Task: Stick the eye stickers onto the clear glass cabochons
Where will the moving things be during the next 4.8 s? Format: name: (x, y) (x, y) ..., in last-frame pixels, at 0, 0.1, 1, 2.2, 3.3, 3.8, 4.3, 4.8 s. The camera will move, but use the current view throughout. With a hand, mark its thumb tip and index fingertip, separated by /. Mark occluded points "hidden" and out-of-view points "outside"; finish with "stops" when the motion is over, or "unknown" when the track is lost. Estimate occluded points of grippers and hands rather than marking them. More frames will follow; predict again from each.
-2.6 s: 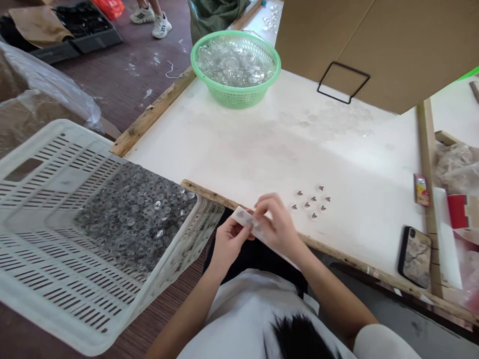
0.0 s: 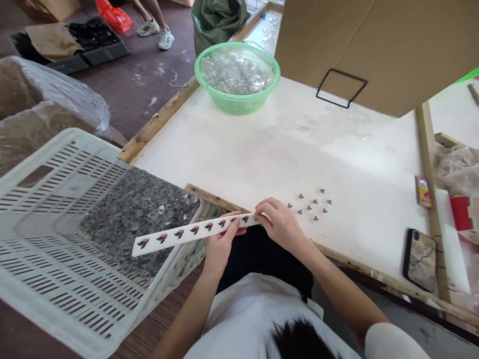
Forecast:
white eye sticker strips: (196, 231) (195, 232) (199, 224) (205, 222) (204, 221) (208, 222) (212, 219) (211, 220)
left hand: (238, 220)/(238, 213) (236, 220)/(236, 213) (237, 217)/(237, 210) (235, 215)/(239, 210) (233, 215)/(237, 211) (236, 218)/(237, 210) (227, 216)/(237, 209) (225, 216)/(236, 212)
right hand: (260, 213)/(257, 216) (270, 203)/(268, 207) (299, 174)/(301, 175) (269, 198)/(270, 201) (284, 185)/(285, 186) (296, 197)/(297, 195) (256, 212)/(252, 215) (265, 199)/(265, 201)

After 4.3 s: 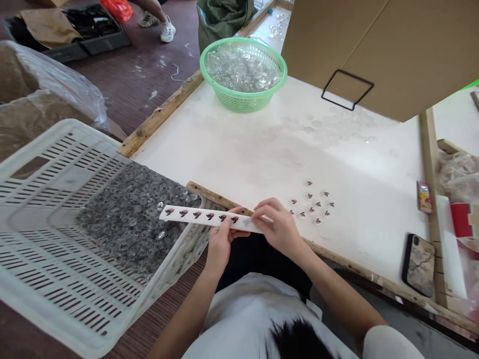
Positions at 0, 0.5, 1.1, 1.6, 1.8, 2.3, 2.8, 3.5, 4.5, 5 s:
white eye sticker strips: (216, 218) (214, 219) (222, 220) (225, 215) (223, 216) (221, 220) (231, 218) (233, 221) (243, 225) (245, 221)
left hand: (230, 216)/(240, 209) (228, 216)/(238, 212) (240, 222)/(243, 210) (230, 214)/(239, 205) (229, 214)/(237, 206) (227, 217)/(236, 209) (234, 219)/(232, 202) (226, 217)/(233, 209) (234, 221)/(233, 204) (233, 216)/(239, 210)
right hand: (260, 213)/(256, 216) (269, 200)/(268, 201) (269, 212)/(264, 211) (277, 190)/(279, 193) (273, 186)/(275, 189) (274, 195)/(273, 194) (250, 214)/(247, 211) (278, 181)/(280, 182) (246, 217)/(245, 215) (252, 214)/(250, 218)

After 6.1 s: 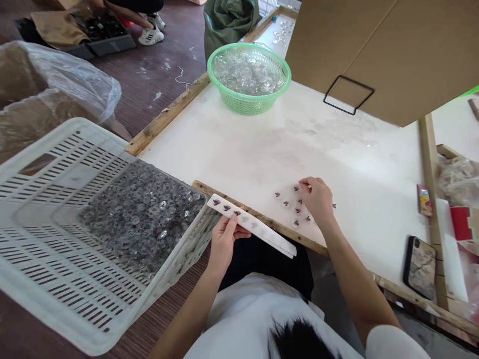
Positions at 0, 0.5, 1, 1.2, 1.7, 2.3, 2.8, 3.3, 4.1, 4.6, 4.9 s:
white eye sticker strips: (251, 224) (259, 227) (261, 230) (260, 229) (261, 229) (248, 224) (262, 232) (263, 233) (263, 238) stops
left hand: (236, 217)/(241, 209) (238, 218)/(239, 210) (235, 217)/(237, 212) (235, 218)/(237, 213) (236, 218)/(239, 214) (236, 218)/(241, 219) (231, 216)/(237, 217) (232, 217)/(238, 217) (242, 218)/(247, 216) (245, 222)/(245, 215) (244, 224)/(244, 218)
right hand: (301, 184)/(299, 184) (250, 217)/(247, 216) (284, 173)/(286, 175) (283, 174)/(284, 175) (291, 184)/(288, 179) (247, 215)/(243, 218) (266, 178)/(267, 181) (275, 185)/(272, 180) (243, 211)/(241, 211) (254, 190)/(255, 192) (257, 175)/(260, 178)

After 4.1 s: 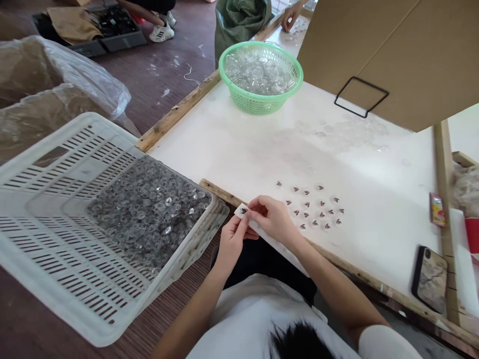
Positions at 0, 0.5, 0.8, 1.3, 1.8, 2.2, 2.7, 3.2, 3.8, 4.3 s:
white eye sticker strips: (271, 239) (270, 237) (269, 240) (268, 238) (271, 242) (274, 243) (276, 241) (272, 242) (249, 236) (234, 246)
batch of cabochons with eye stickers: (313, 206) (313, 206) (313, 206) (313, 206) (313, 206) (313, 206) (314, 204) (273, 198) (185, 169) (198, 172)
left hand: (250, 219)/(254, 217) (253, 222)/(252, 215) (252, 225)/(252, 218) (252, 223)/(251, 217) (255, 227)/(254, 221) (259, 228)/(257, 222) (262, 225)/(260, 220) (256, 225)/(254, 218) (237, 226)/(235, 222) (231, 242)/(229, 243)
right hand: (251, 212)/(249, 211) (263, 191)/(264, 193) (266, 176)/(268, 178) (264, 180)/(262, 181) (283, 192)/(283, 196) (303, 193)/(303, 189) (293, 218)/(290, 187) (261, 208)/(251, 190) (162, 167)/(157, 171) (148, 219)/(147, 223)

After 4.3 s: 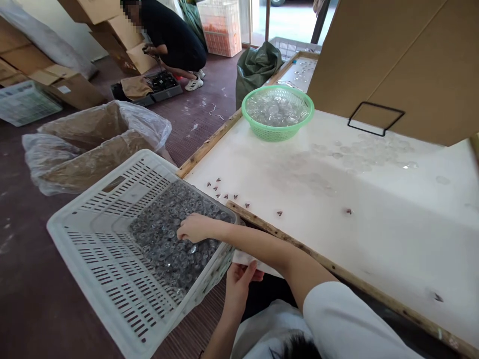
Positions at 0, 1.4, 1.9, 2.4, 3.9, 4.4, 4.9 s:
white eye sticker strips: (260, 265) (296, 266) (283, 264) (264, 258) (275, 253) (283, 270) (259, 315)
left hand: (257, 261)/(254, 261) (280, 255)/(275, 255) (265, 251)/(263, 252) (244, 246)/(246, 249) (258, 244)/(257, 249) (254, 249)/(254, 247) (242, 236)/(244, 232)
right hand: (184, 235)/(183, 239) (323, 236)/(325, 206) (244, 206)/(236, 190) (179, 225)/(167, 214) (276, 184)/(272, 166) (303, 204)/(294, 188) (307, 200)/(301, 197)

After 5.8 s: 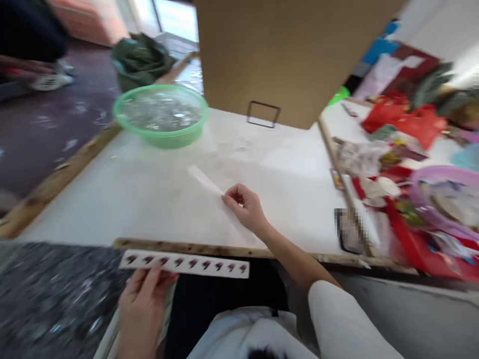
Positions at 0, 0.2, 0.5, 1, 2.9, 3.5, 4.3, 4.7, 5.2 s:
white eye sticker strips: (185, 264) (190, 261) (204, 257) (214, 258) (112, 302) (95, 293) (104, 283) (105, 283) (89, 299)
empty sticker backing strip: (207, 182) (298, 159) (378, 187) (365, 189) hidden hidden hidden hidden hidden
small eye sticker: hidden hidden hidden hidden hidden hidden (173, 198) (169, 200) (156, 206)
left hand: (169, 261)/(164, 263) (176, 258)/(167, 262) (189, 250)/(181, 249) (199, 252)/(192, 252) unknown
right hand: (226, 199)/(229, 202) (308, 173)/(307, 176) (389, 198)/(387, 198) (375, 196)/(373, 196) (180, 269)/(176, 266) (170, 248)/(168, 251) (177, 194)/(181, 195) (175, 198)/(172, 195) (157, 254)/(157, 260)

